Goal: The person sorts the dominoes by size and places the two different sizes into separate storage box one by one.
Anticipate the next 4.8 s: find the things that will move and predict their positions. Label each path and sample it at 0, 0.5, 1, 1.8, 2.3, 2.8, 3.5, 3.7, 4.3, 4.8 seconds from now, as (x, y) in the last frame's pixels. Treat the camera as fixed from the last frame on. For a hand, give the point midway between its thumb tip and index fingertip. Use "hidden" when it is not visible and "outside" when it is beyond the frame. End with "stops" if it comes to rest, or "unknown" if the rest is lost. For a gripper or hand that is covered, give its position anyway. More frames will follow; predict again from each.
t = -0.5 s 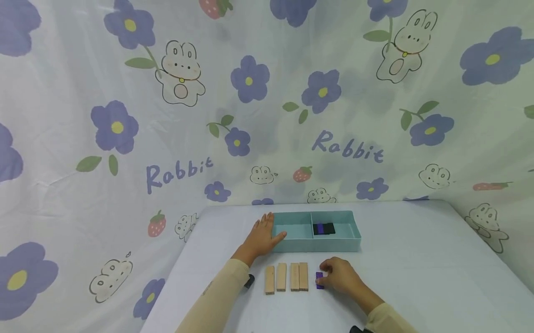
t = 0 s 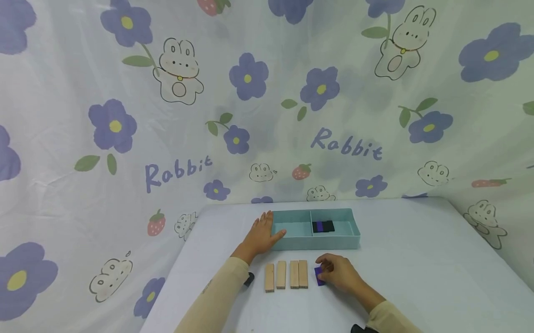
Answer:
small purple domino: (320, 276) (331, 246) (333, 218) (333, 223) hidden hidden hidden hidden (335, 226) (336, 225)
right hand: (310, 273) (322, 243) (325, 214) (327, 220) unknown

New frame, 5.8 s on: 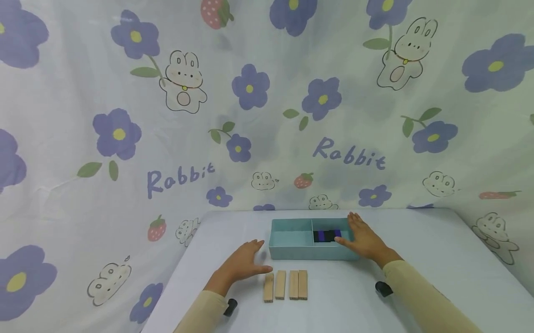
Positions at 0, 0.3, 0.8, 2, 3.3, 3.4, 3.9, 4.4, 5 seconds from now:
large plain wooden domino: (269, 288) (269, 288) (269, 288) (273, 287) (274, 262) (274, 259) (279, 243) (287, 231) (296, 227)
left hand: (259, 257) (259, 271) (259, 283) (264, 285) (265, 259) (265, 257) (270, 241) (278, 229) (287, 226)

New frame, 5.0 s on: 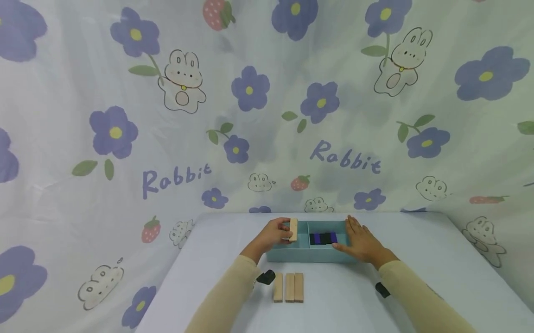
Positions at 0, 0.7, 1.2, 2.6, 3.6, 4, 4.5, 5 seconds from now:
large plain wooden domino: (293, 229) (300, 238) (303, 239) stops
left hand: (284, 228) (291, 242) (294, 244) (291, 236) (272, 271) (270, 280) (268, 286) (270, 285)

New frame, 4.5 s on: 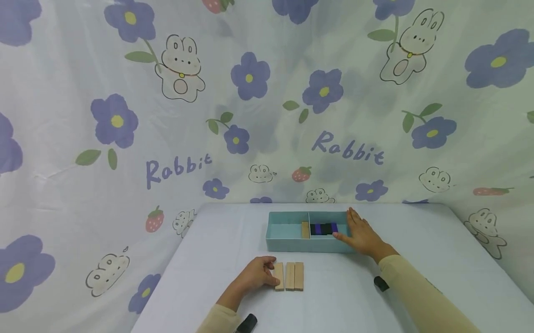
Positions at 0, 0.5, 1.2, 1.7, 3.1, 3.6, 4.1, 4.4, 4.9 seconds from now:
large plain wooden domino: (279, 277) (279, 276) (282, 250) (286, 229) (297, 229) stops
left hand: (269, 274) (270, 274) (271, 248) (275, 227) (287, 230) (289, 236) (289, 235) (288, 230) (287, 225)

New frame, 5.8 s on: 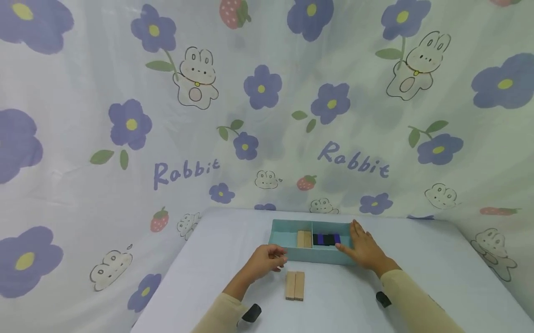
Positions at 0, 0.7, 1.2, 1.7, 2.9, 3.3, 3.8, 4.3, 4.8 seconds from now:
large plain wooden domino: (290, 286) (290, 286) (290, 286) (290, 286) (289, 273) (288, 260) (284, 251) (280, 244) (281, 233)
left hand: (278, 260) (274, 290) (277, 292) (283, 287) (280, 269) (279, 259) (275, 250) (271, 244) (273, 234)

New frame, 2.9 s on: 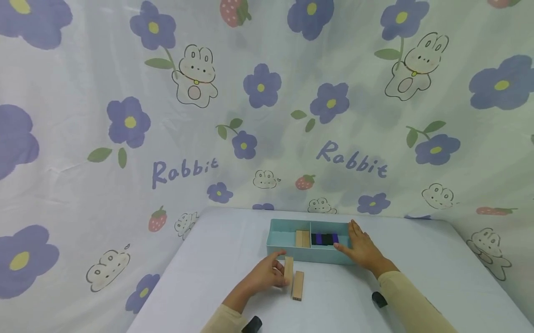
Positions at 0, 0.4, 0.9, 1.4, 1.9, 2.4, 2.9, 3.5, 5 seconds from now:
large plain wooden domino: (289, 272) (287, 259) (283, 250) (279, 243) (280, 233) (288, 230) (294, 235) stops
left hand: (279, 268) (278, 258) (275, 250) (270, 243) (272, 234) (280, 231) (286, 235) (282, 239) (284, 232)

